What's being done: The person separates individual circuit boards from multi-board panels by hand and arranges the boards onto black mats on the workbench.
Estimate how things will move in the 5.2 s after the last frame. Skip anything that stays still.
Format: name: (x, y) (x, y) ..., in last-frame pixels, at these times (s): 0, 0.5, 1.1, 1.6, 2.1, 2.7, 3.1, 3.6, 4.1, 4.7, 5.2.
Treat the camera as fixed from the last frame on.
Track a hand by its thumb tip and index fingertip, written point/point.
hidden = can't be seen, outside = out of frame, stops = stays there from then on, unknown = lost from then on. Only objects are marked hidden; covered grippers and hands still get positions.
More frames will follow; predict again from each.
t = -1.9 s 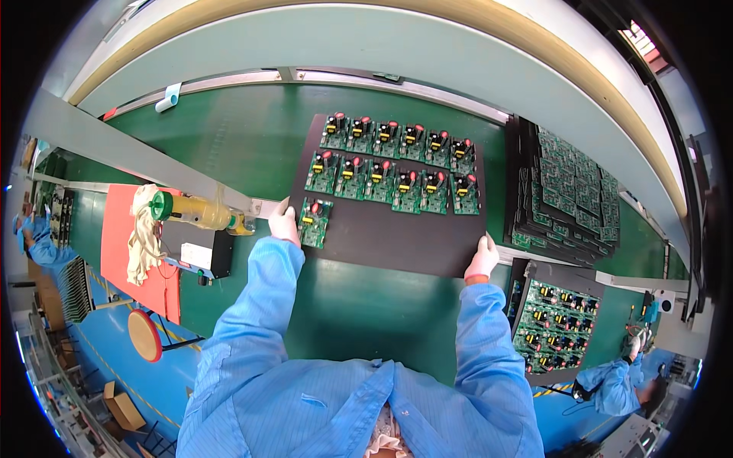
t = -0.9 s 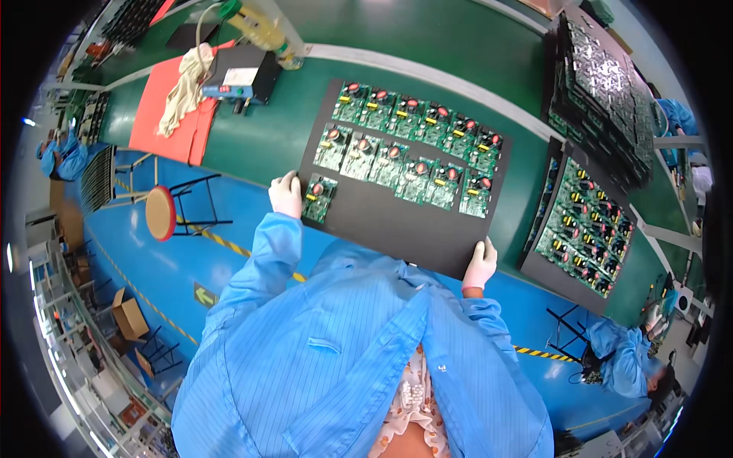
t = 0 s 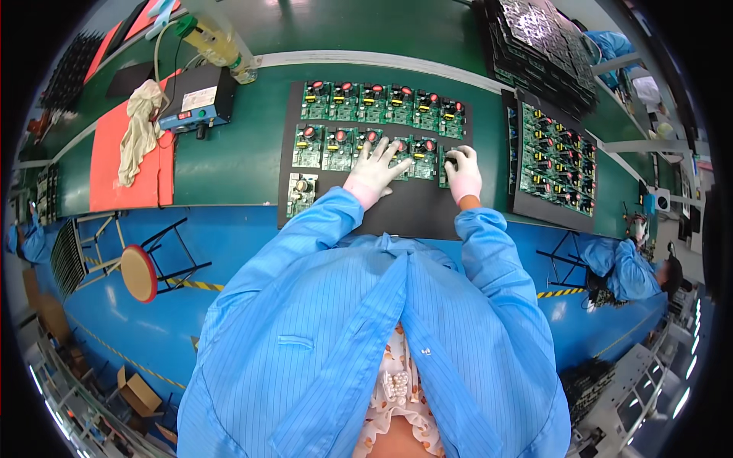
green circuit board panel: (541, 152) (541, 152) (541, 152) (542, 155) (534, 168) (534, 164) (520, 157) (520, 158) (509, 150) (517, 142) (528, 144)
left hand: (384, 187)/(405, 159) (385, 178)/(405, 154) (482, 218)/(484, 192) (511, 169)/(493, 157) (515, 164)/(504, 162) (515, 155)/(507, 149) (500, 156)/(494, 145) (486, 153)/(487, 153) (483, 154)/(481, 152) (503, 116)/(492, 90) (502, 137)/(488, 135)
right hand: (450, 166)/(450, 149) (454, 161)/(451, 147) (537, 194)/(541, 182) (529, 189)/(530, 180) (553, 167)/(555, 157) (555, 138)/(554, 127) (562, 137)/(561, 123) (549, 187)/(541, 181) (536, 173)/(530, 163) (552, 148)/(544, 133) (555, 133)/(545, 112)

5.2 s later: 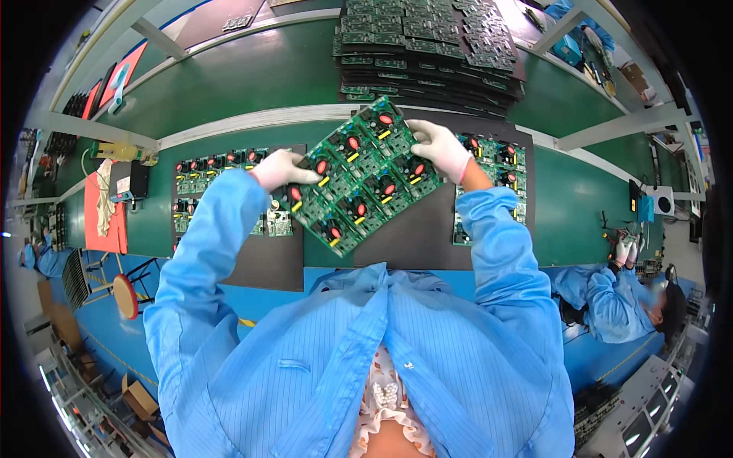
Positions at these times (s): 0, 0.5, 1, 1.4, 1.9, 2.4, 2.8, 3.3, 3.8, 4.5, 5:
green circuit board panel: (361, 175) (390, 187) (395, 182) (391, 194) (390, 203) (403, 216) (390, 210) (399, 219) (399, 234) (386, 233) (388, 217)
left hand: (314, 179)/(308, 177) (349, 203)/(342, 200) (334, 204)/(322, 191) (374, 170)/(373, 162) (366, 189)/(365, 185) (376, 190)/(378, 183) (360, 182)/(362, 179) (373, 220)/(369, 208) (380, 223)/(371, 205) (366, 220)/(346, 187) (367, 247)/(358, 220)
right hand: (419, 147)/(408, 122) (416, 140)/(398, 128) (432, 142)/(410, 127) (417, 149)/(408, 128) (425, 164)/(418, 142) (425, 157)/(420, 150) (425, 172)/(418, 159) (425, 199)/(425, 185) (422, 188)/(424, 175) (413, 219)/(414, 215) (417, 224)/(418, 221)

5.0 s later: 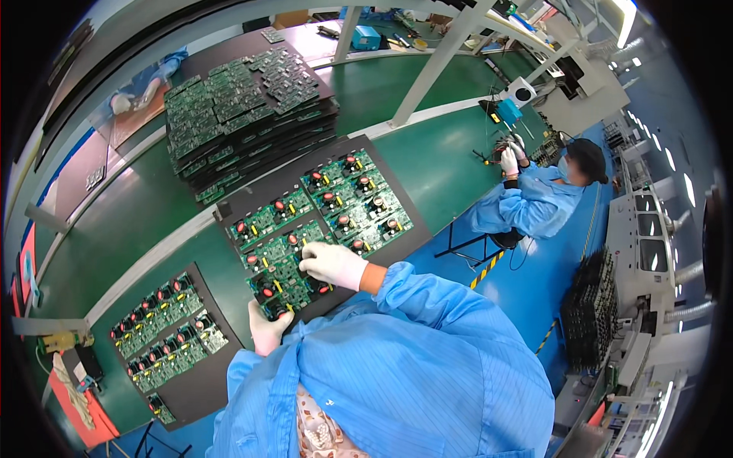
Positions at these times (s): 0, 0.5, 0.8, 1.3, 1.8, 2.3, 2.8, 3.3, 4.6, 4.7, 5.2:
green circuit board panel: (289, 282) (320, 311) (314, 312) (276, 331) (252, 382) hidden hidden hidden hidden hidden hidden
small green circuit board: hidden hidden hidden hidden hidden (193, 410) (190, 400) (194, 399) (183, 395) (184, 395) (173, 401)
small green circuit board: hidden hidden hidden hidden hidden (219, 380) (212, 386) (197, 395) (196, 386) (193, 390) (185, 390)
left hand: (291, 315)/(270, 299) (307, 328)/(293, 312) (301, 329)/(291, 314) (269, 349)/(258, 330) (238, 400)/(234, 377) (199, 416)/(190, 394) (194, 396)/(184, 376) (195, 395)/(178, 367) (186, 393)/(183, 382) (186, 394)/(183, 383) (239, 374)/(223, 349)
right hand: (313, 271)/(312, 269) (325, 278)/(319, 269) (319, 276)/(311, 267) (311, 334)/(294, 310) (279, 384)/(266, 366) (211, 376)/(211, 364) (217, 382)/(208, 367) (195, 389)/(185, 378) (199, 380)/(185, 373) (193, 382)/(179, 375) (322, 267)/(319, 251)

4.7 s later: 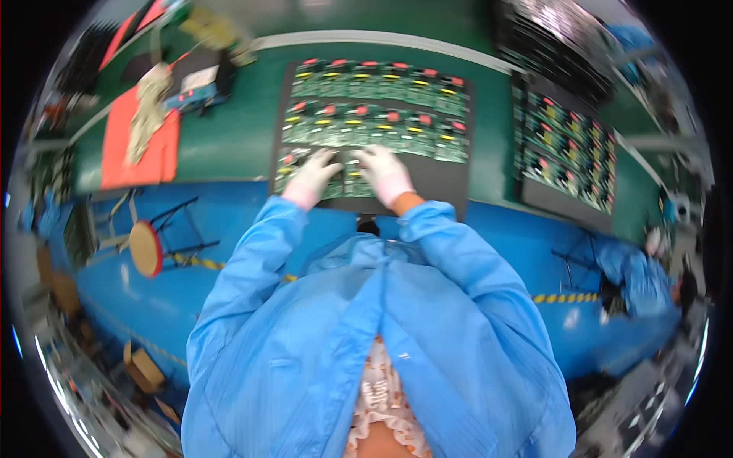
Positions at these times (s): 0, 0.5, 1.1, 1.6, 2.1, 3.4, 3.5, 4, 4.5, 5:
two-board circuit strip: (550, 141) (550, 141) (550, 141) (550, 141) (550, 141) (550, 141) (550, 141) (543, 139) (537, 166) (547, 191)
two-board circuit strip: (550, 172) (542, 171) (527, 184) (474, 206) hidden hidden hidden hidden hidden hidden
small green circuit board: hidden hidden hidden hidden (401, 190) (386, 182) stops
small green circuit board: hidden hidden hidden hidden (442, 192) (420, 186) (415, 186) stops
left hand: (331, 179)/(339, 167) (454, 196)/(452, 164) (519, 186)/(504, 168) (453, 195)/(445, 181) (404, 196)/(404, 170) (354, 183)/(369, 163) (349, 182)/(365, 163) (440, 199)/(449, 169) (521, 157)/(505, 135) (543, 203)/(532, 170)
right hand: (363, 172)/(354, 154) (556, 178)/(563, 166) (540, 196)/(552, 172) (501, 240)/(489, 217) (441, 184)/(442, 175) (423, 189)/(430, 174) (422, 187)/(430, 171) (559, 149)/(565, 141) (550, 180)/(560, 168) (557, 212)/(549, 188)

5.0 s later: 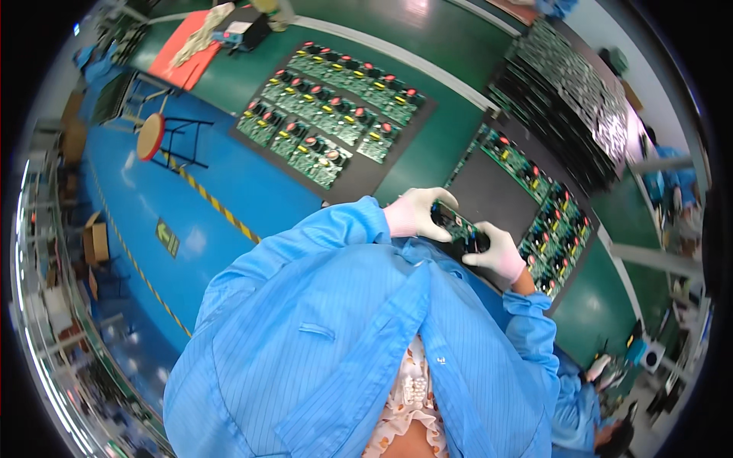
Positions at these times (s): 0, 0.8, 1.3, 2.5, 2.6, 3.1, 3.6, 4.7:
black mat: (518, 211) (518, 211) (518, 211) (515, 216) (513, 208) (401, 137) (328, 118) (341, 109)
small green circuit board: hidden (355, 192) (354, 183) (351, 177) (351, 177) hidden hidden hidden
small green circuit board: hidden (497, 220) (493, 216) (282, 109) stops
left hand: (442, 232)/(450, 197) (365, 191)/(382, 175) (355, 210)/(372, 190) (454, 173)/(456, 157) (447, 168)/(451, 150) (313, 108)/(322, 89) (263, 100)/(271, 88) (249, 118)/(257, 123)
right hand: (469, 261)/(472, 233) (503, 205)/(508, 205) (495, 217)/(508, 208) (560, 284)/(558, 281) (560, 290)/(558, 286) (507, 245)/(501, 233) (412, 192)/(418, 189) (387, 224)/(404, 216)

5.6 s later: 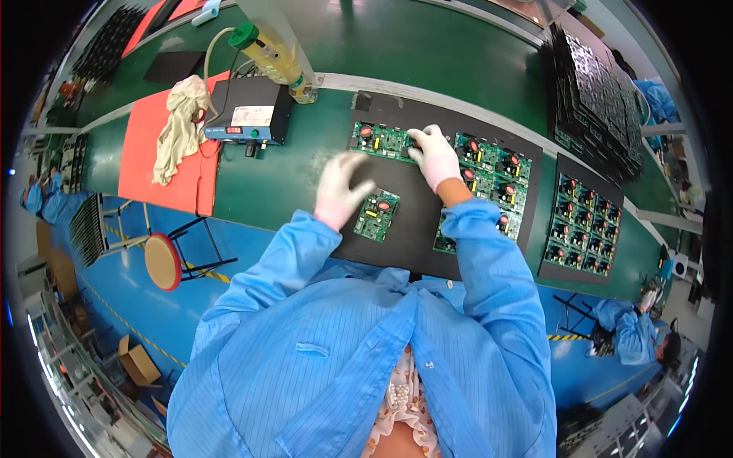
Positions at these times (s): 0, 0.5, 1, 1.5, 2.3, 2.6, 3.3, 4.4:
green circuit board panel: (490, 189) (490, 189) (490, 189) (490, 189) (490, 189) (482, 194) (479, 195) (475, 225)
two-board circuit strip: (392, 143) (387, 149) (395, 177) hidden hidden hidden hidden hidden
small green circuit board: (377, 215) (377, 215) (377, 215) (377, 215) (377, 215) (375, 217) (355, 179) (355, 179)
small green circuit board: hidden hidden hidden (355, 146) (380, 124) (373, 120) stops
small green circuit board: hidden hidden hidden (410, 186) (420, 128) (414, 127) stops
left hand: (369, 187)/(366, 159) (378, 143)/(372, 117) (388, 191)/(388, 132) (347, 134)/(356, 118) (392, 120)/(405, 97) (381, 218)/(392, 207) (453, 172)/(438, 152) (456, 207)/(451, 187)
right hand: (414, 151)/(412, 133) (421, 164)/(426, 146) (430, 220)/(426, 185) (415, 192)/(412, 170) (420, 119)/(444, 107) (481, 167)/(486, 157) (509, 165)/(512, 151) (498, 186)/(497, 159)

